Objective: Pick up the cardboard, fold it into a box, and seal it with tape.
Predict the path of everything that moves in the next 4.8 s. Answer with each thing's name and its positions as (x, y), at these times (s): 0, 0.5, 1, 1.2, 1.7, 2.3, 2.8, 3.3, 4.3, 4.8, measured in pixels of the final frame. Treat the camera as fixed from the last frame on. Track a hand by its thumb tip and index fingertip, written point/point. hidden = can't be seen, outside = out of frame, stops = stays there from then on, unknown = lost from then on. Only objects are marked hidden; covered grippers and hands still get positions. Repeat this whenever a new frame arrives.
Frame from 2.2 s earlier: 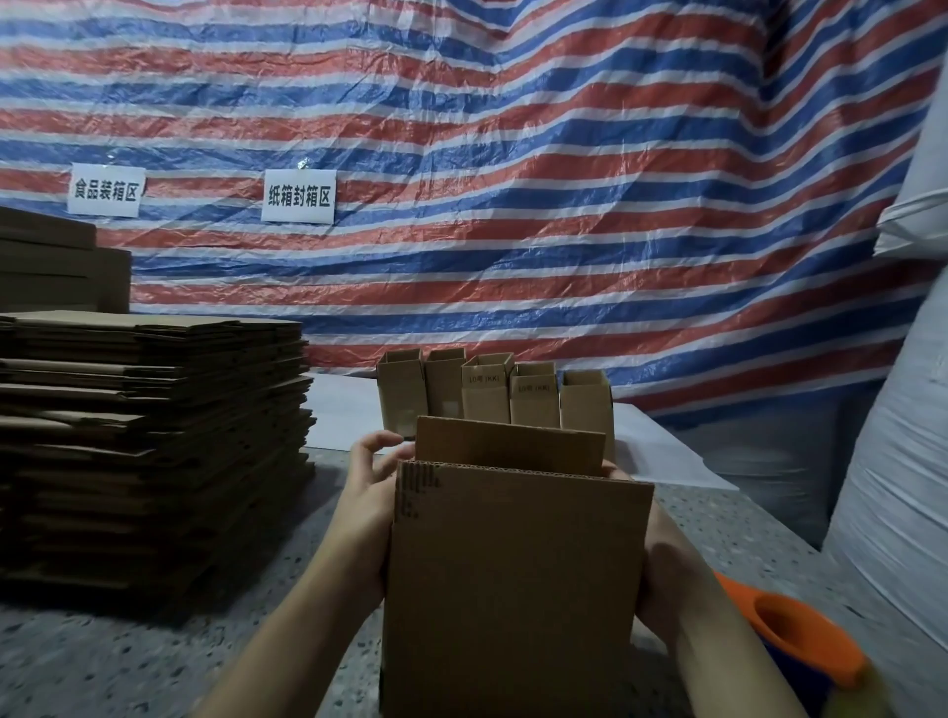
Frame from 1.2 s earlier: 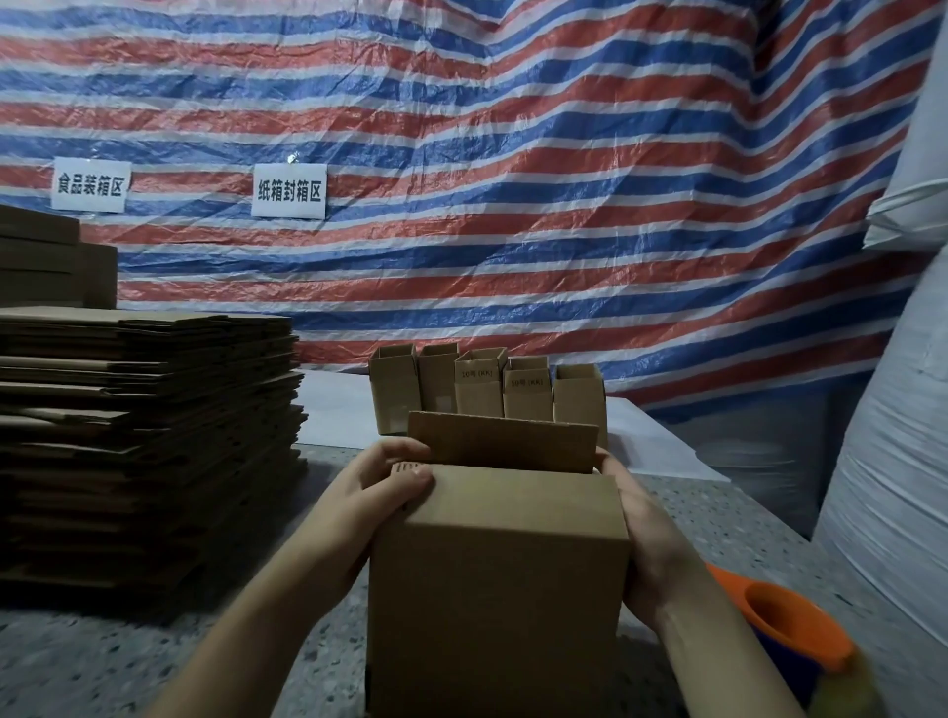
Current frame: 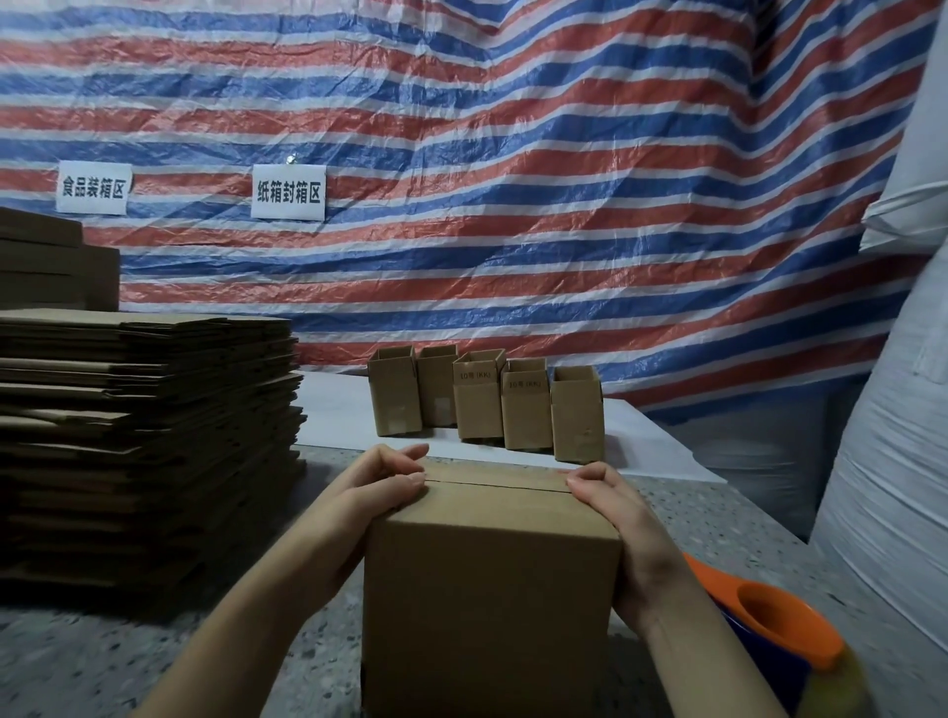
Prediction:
brown cardboard box: (489, 585) (489, 598) (490, 606) (493, 615) (491, 616) (500, 606) (515, 597) (491, 578) (496, 567) (496, 567)
orange and blue tape dispenser: (773, 637) (773, 637) (773, 637) (739, 640) (735, 624) (696, 337) (479, 368) hidden (265, 343) (310, 352)
left hand: (429, 485)/(430, 487) (559, 497)/(544, 457) (563, 543)/(540, 472) (561, 543)/(542, 469) (566, 542)/(543, 466) (572, 538)/(526, 425) (579, 526)/(514, 388) (530, 434)/(500, 402) (447, 373)/(457, 378) unknown
right hand: (563, 482)/(555, 489) (555, 478)/(555, 483) (632, 475)/(647, 496) (650, 558)/(704, 579) (681, 614)/(726, 628) (692, 315)/(647, 334) (601, 352)/(552, 374) (559, 339)/(533, 371) (517, 370)/(514, 379) unknown

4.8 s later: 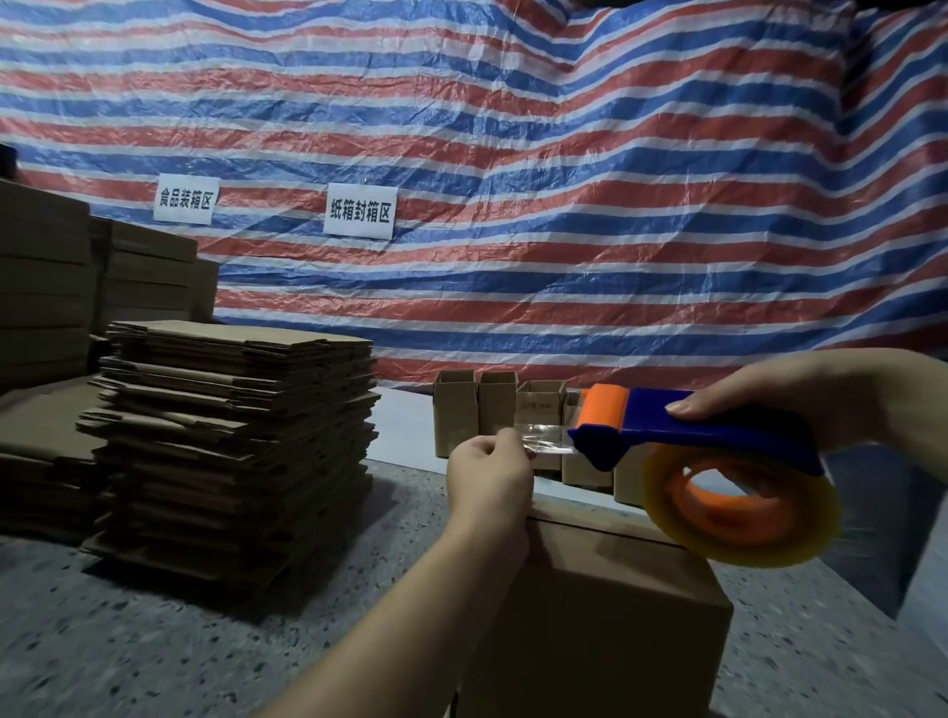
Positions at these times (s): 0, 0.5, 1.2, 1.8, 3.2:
orange and blue tape dispenser: (660, 450) (670, 453) (640, 469) (648, 470) (637, 493)

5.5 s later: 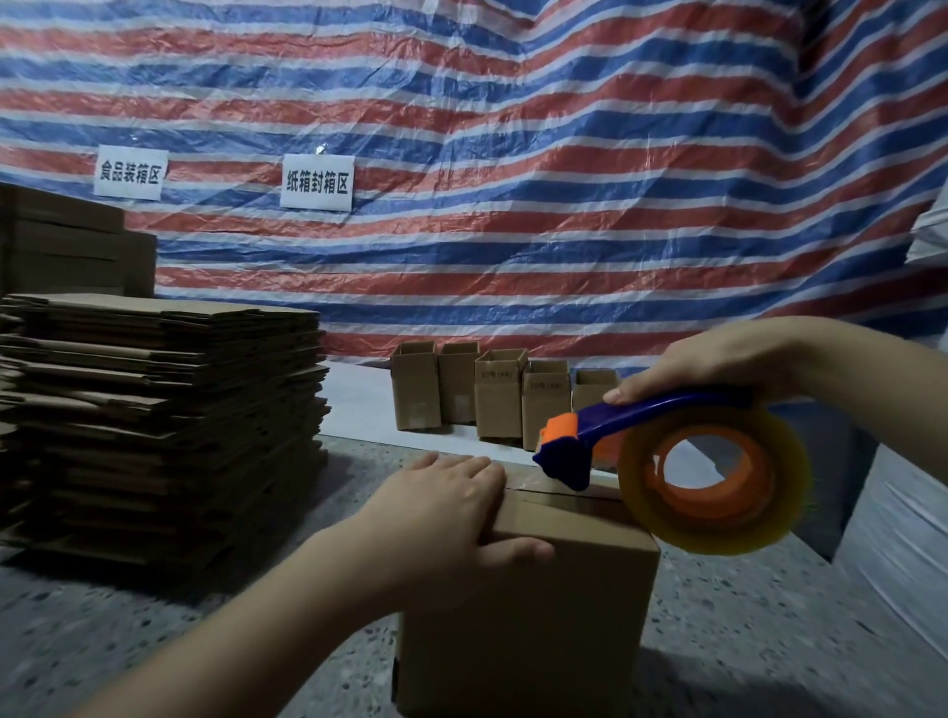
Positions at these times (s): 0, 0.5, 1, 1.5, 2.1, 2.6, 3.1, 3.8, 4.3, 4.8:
brown cardboard box: (526, 600) (530, 601) (529, 617) (537, 611) (529, 608) (531, 612) (526, 614) (524, 615) (527, 623) (529, 626)
orange and blue tape dispenser: (684, 462) (752, 497) (768, 508) (820, 532) (844, 553) (857, 565) (862, 552) (858, 571) (853, 617) (763, 606)
left hand: (553, 557)/(513, 470) (559, 563)/(511, 469) (643, 587)/(573, 485) (643, 585)/(596, 452) (676, 587)/(648, 481) (676, 582)/(662, 480) (671, 581)/(656, 501) (675, 583)/(658, 500) (682, 586)/(658, 504) (691, 589)/(658, 506)
right hand: (616, 408)/(609, 413) (662, 439)/(666, 446) (682, 433)/(679, 448) (715, 461)/(733, 497) (764, 475)/(755, 501) (731, 499)/(783, 530) (701, 506)/(768, 492) (713, 521)/(779, 529) (733, 574)/(783, 536) (714, 586)/(771, 595)

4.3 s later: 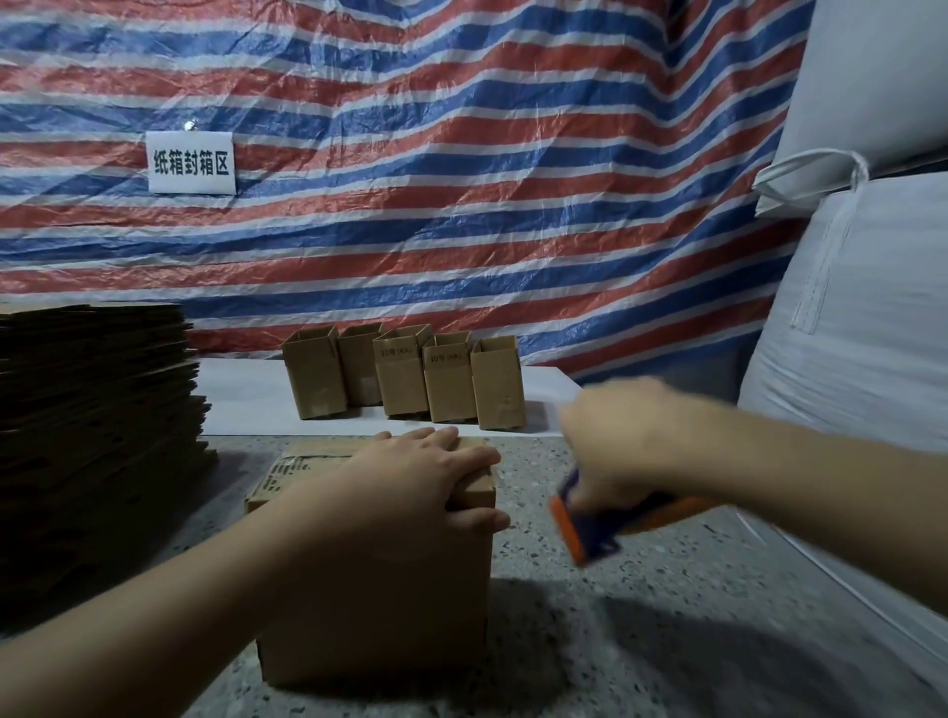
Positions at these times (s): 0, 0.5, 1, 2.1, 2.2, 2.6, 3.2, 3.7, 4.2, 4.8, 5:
brown cardboard box: (378, 577) (378, 579) (377, 580) (382, 557) (382, 555) (380, 470) (397, 484) (393, 515) (401, 484) (487, 397) (522, 387)
orange and blue tape dispenser: (622, 515) (598, 524) (587, 546) (644, 551) stops
left hand: (510, 518)/(506, 451) (512, 518)/(506, 453) (511, 521)/(505, 454) (397, 413)/(379, 400) (359, 394)/(330, 418) (321, 365)/(316, 408) (318, 526)/(294, 447) (351, 537)/(295, 459) (345, 493)/(345, 435) (490, 418)/(425, 381) (527, 415)/(458, 376)
right hand: (567, 500)/(600, 461) (572, 516)/(617, 515) (558, 500)/(598, 492) (478, 427)/(479, 443) (486, 416)/(497, 442) (475, 381)/(458, 414) (446, 515)/(485, 445) (428, 539)/(488, 479) (440, 503)/(465, 457) (483, 398)/(507, 411) (495, 387)/(528, 403)

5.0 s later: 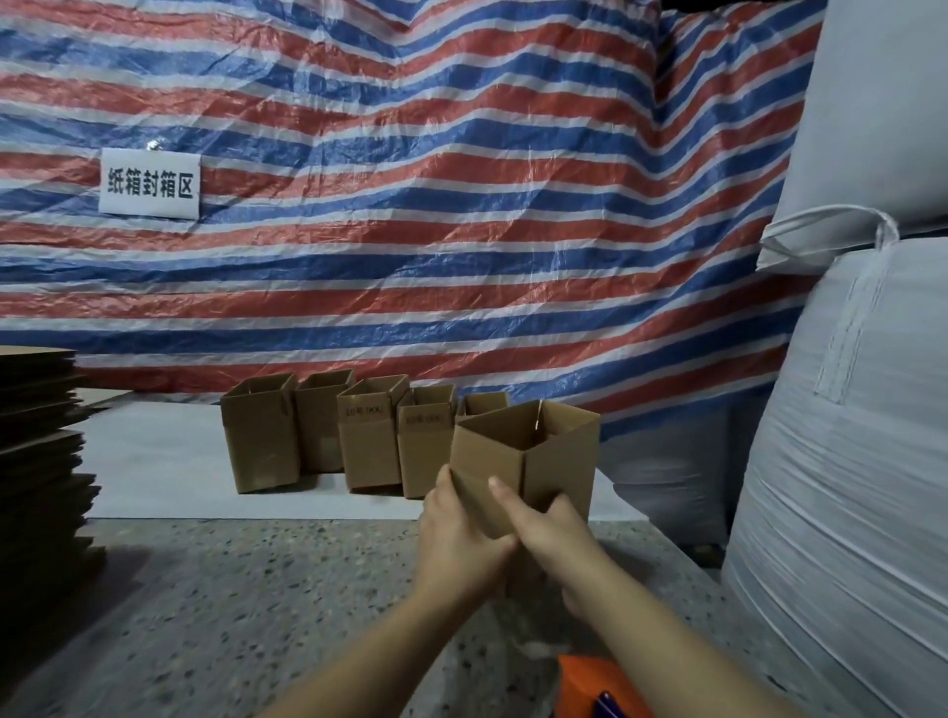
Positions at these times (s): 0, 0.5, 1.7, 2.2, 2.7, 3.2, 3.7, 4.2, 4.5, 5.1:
brown cardboard box: (526, 474) (564, 479) (555, 438) (546, 446) stops
brown cardboard box blank: (22, 351) (22, 351) (22, 351) (22, 351) (22, 351) (22, 351) outside outside outside outside
left hand: (535, 518)/(441, 455) (565, 503)/(534, 457) (572, 475)/(558, 450) (515, 480)/(514, 471) (298, 604)/(321, 602) outside outside outside outside outside
right hand: (492, 477)/(532, 491) (571, 469)/(569, 476) (571, 459)/(575, 468) (548, 467)/(545, 483) (410, 570)/(375, 595) (188, 686)/outside (139, 397)/(131, 471) (24, 403)/(23, 479) (60, 387)/(50, 454) (226, 243)/(299, 286)

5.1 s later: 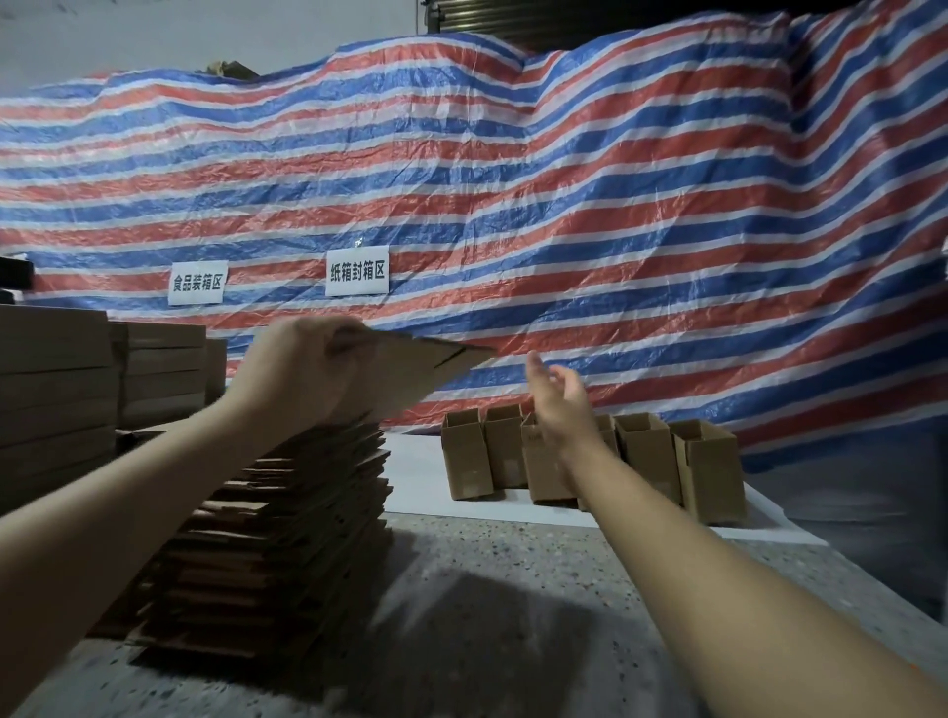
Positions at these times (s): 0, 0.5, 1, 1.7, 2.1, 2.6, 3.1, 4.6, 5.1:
brown cardboard box blank: (378, 373) (517, 461) (551, 598) (544, 557) (548, 577) (548, 579) (554, 589) (576, 593) (583, 596)
left hand: (363, 345)/(377, 336) (447, 367)/(445, 372) (481, 500)/(478, 500) (468, 444)/(474, 464) (477, 460)/(489, 477) (472, 464)/(478, 481) (486, 466)/(504, 466) (518, 482)/(516, 492) (510, 505)/(512, 496)
right hand: (529, 349)/(543, 362) (652, 337)/(634, 377) (673, 480)/(655, 527) (637, 448)/(627, 480) (637, 463)/(624, 496) (630, 463)/(617, 488) (625, 463)/(602, 494) (641, 477)/(613, 498) unknown

